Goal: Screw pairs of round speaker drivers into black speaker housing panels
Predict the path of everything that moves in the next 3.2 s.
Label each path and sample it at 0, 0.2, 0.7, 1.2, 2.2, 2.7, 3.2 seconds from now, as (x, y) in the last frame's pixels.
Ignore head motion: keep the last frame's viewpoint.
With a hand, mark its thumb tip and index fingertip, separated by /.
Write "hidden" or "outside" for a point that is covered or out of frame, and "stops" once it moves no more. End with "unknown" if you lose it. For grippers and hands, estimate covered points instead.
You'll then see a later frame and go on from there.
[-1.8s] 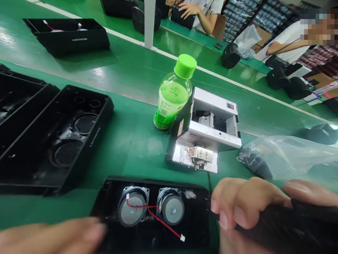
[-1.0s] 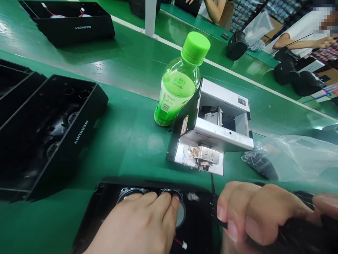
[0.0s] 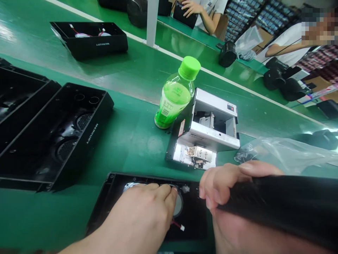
black electric screwdriver: (275, 203) hidden hidden hidden hidden (225, 230) (198, 225)
black housing panel with two speaker drivers: (151, 208) (153, 199) (156, 190) (154, 193) (164, 197) (170, 200) (173, 199)
left hand: (162, 210)/(174, 199) (161, 210)/(172, 201) (167, 211)/(169, 200) (172, 229)/(165, 234) unknown

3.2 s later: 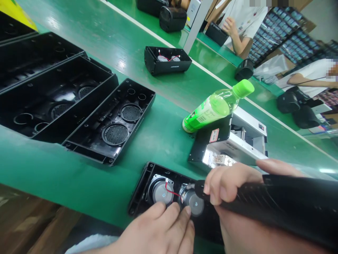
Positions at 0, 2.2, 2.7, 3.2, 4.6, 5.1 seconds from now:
black electric screwdriver: (275, 203) hidden hidden hidden outside outside
black housing panel with two speaker drivers: (177, 201) hidden hidden (181, 203) (178, 209) (178, 209)

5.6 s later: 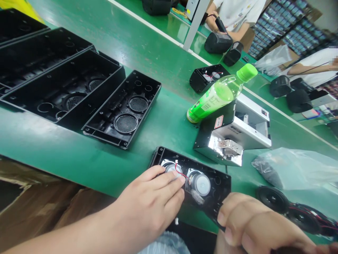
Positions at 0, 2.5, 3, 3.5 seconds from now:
black housing panel with two speaker drivers: (187, 183) (197, 183) (198, 181) (194, 178)
left hand: (181, 202)/(185, 194) (185, 173)/(189, 172) (185, 168)/(188, 168) (181, 168)/(185, 166)

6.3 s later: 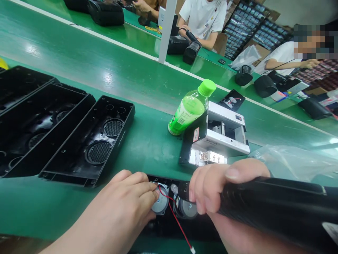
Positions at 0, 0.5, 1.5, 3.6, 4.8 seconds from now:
black electric screwdriver: (269, 205) (288, 220) hidden outside outside
black housing panel with two speaker drivers: (172, 206) (172, 203) (171, 205) (185, 209) (186, 207)
left hand: (155, 209)/(162, 200) (154, 206)/(160, 202) (151, 208)/(153, 205) (168, 212)/(169, 205) (170, 215)/(168, 208)

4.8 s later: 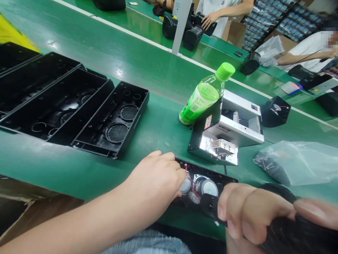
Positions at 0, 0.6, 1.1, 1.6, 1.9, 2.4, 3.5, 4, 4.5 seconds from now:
black electric screwdriver: (288, 236) hidden hidden outside (309, 247) outside hidden hidden hidden
black housing panel with two speaker drivers: (193, 188) (196, 192) (198, 194) (197, 192) (194, 190) (194, 189) (194, 192) (192, 191) (200, 192)
left hand: (177, 193)/(176, 186) (195, 208)/(200, 205) (200, 218)/(198, 221) (184, 194)/(189, 183) (175, 186)/(179, 185) (176, 186)/(175, 187) (176, 188)/(175, 189) (174, 187)/(180, 185) (184, 189)/(194, 187)

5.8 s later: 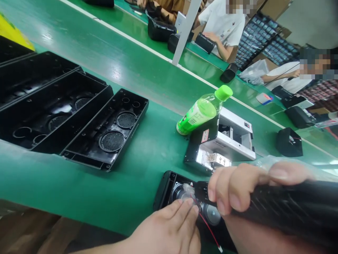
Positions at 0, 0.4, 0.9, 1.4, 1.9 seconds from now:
black electric screwdriver: hidden (247, 196) (237, 195) (231, 219) (245, 200)

